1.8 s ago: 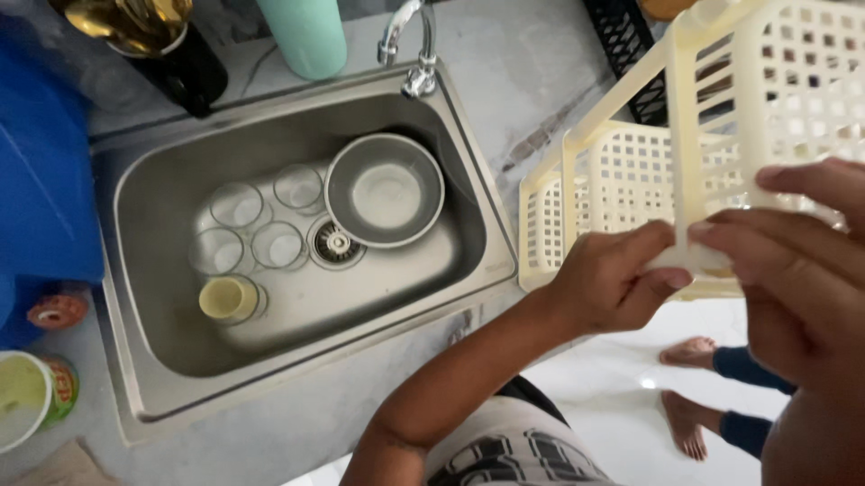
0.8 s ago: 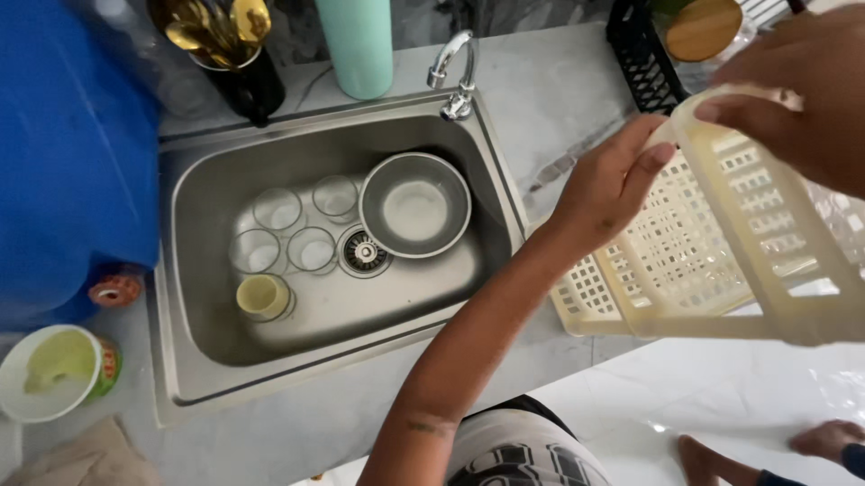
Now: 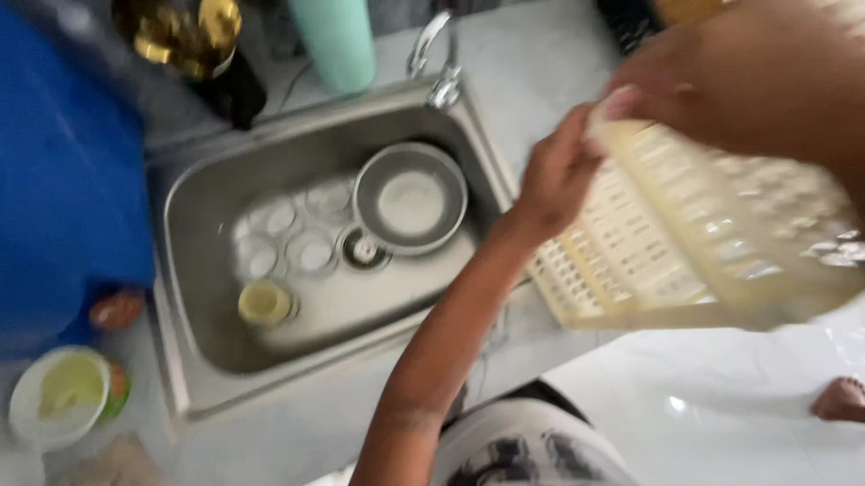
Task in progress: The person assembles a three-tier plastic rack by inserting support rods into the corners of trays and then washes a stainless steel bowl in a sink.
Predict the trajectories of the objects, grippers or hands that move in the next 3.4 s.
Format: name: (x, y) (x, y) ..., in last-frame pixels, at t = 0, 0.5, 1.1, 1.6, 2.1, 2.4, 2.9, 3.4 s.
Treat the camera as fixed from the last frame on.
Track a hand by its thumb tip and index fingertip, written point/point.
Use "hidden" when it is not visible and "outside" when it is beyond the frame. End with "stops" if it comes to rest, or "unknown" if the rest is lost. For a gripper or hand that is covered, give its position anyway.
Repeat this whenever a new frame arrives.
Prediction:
cream three-tier plastic rack: (689, 223) (771, 173) (743, 184) (742, 198) (662, 111) (661, 127) (593, 19) outside
left hand: (606, 161)/(605, 116) (644, 121)/(652, 92) (525, 177)/(495, 121) (453, 91)/(458, 81) (612, 70)/(592, 6) (631, 151)/(653, 157) outside outside
right hand: (616, 117)/(626, 113) outside outside outside (701, 258)/(703, 238) (705, 265)/(705, 230) (579, 158)/(653, 108) (545, 119)/(590, 80)

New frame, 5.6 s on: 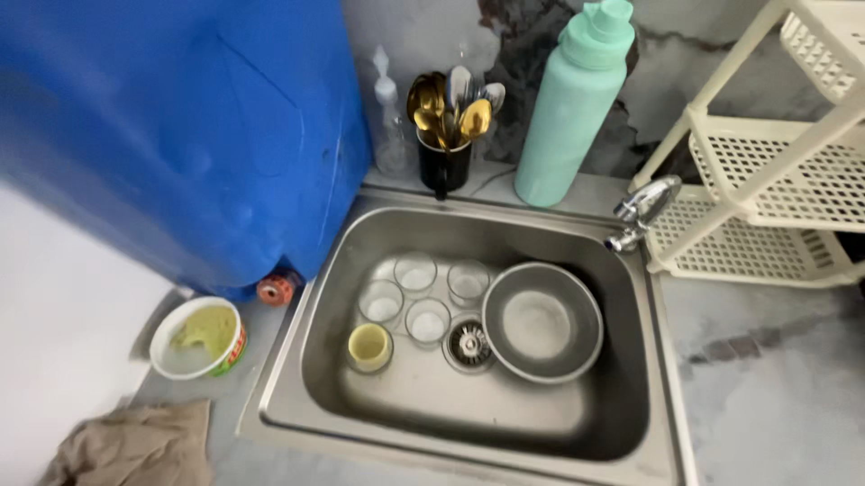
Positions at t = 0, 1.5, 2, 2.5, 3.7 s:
stainless steel bowl: (542, 323) (542, 323) (542, 323) (542, 323) (544, 342)

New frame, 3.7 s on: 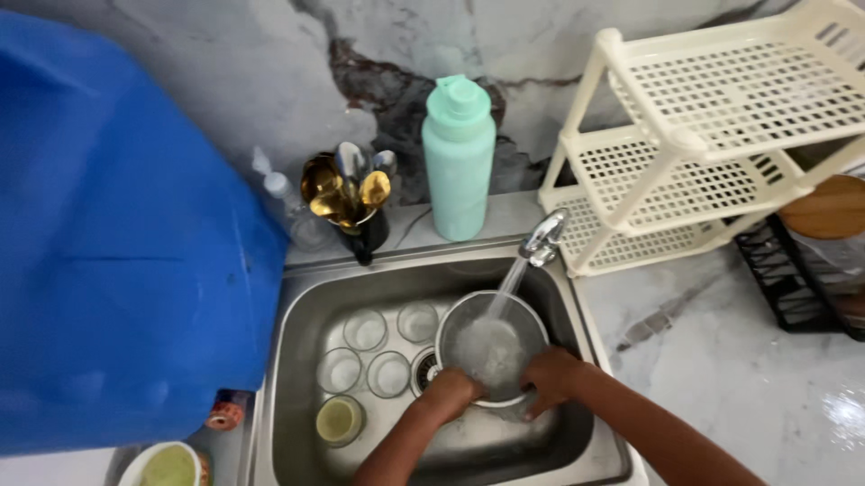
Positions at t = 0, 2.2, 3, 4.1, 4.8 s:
stainless steel bowl: (492, 347) (501, 340) (523, 367) (510, 345) (487, 340)
left hand: (478, 405)/(486, 402) (494, 337)/(490, 311) (519, 401)/(507, 407) (520, 350)/(516, 316) (470, 294)/(462, 303)
right hand: (525, 424)/(528, 399) (531, 375)/(530, 378) (551, 335)/(564, 350) (549, 346)/(534, 340) (544, 338)/(536, 338)

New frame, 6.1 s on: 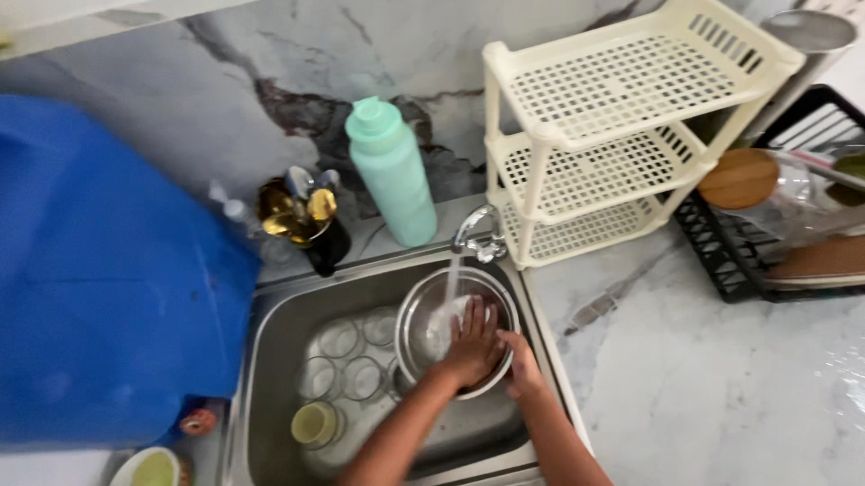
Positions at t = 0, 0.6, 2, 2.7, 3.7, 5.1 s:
stainless steel bowl: (456, 331) (463, 312) (457, 325) (455, 326) (450, 328) (448, 342)
left hand: (504, 353)/(496, 316) (499, 348)/(494, 316) (482, 358)/(488, 301) (479, 368)/(456, 323) (466, 394)/(464, 394) (409, 316)/(440, 329)
right hand: (495, 332)/(484, 332) (513, 319)/(501, 321) (511, 320)/(489, 323) (502, 325)/(487, 324) (496, 323)/(486, 320) (476, 336)/(493, 354)

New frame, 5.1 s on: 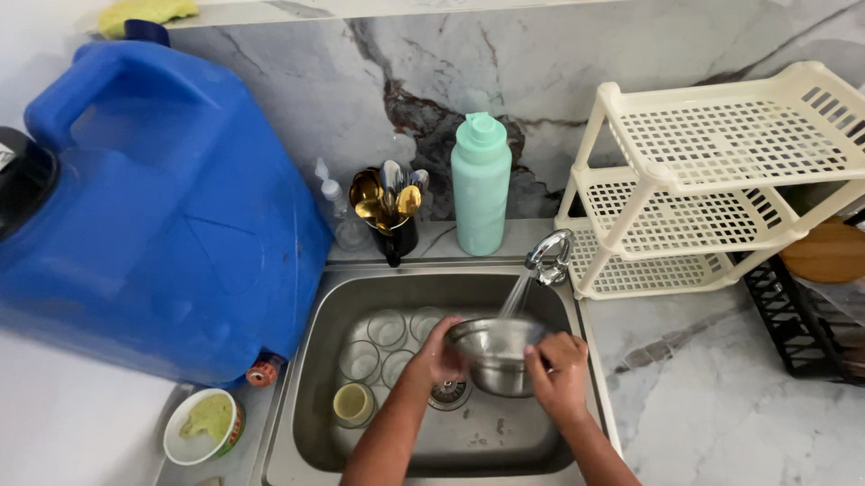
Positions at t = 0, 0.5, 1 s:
stainless steel bowl: (500, 355) (488, 325) (493, 337)
left hand: (462, 323)/(487, 343) (440, 342)/(442, 311) (519, 375)/(526, 331)
right hand: (535, 354)/(548, 375) (528, 342)/(518, 337) (544, 350)/(527, 340)

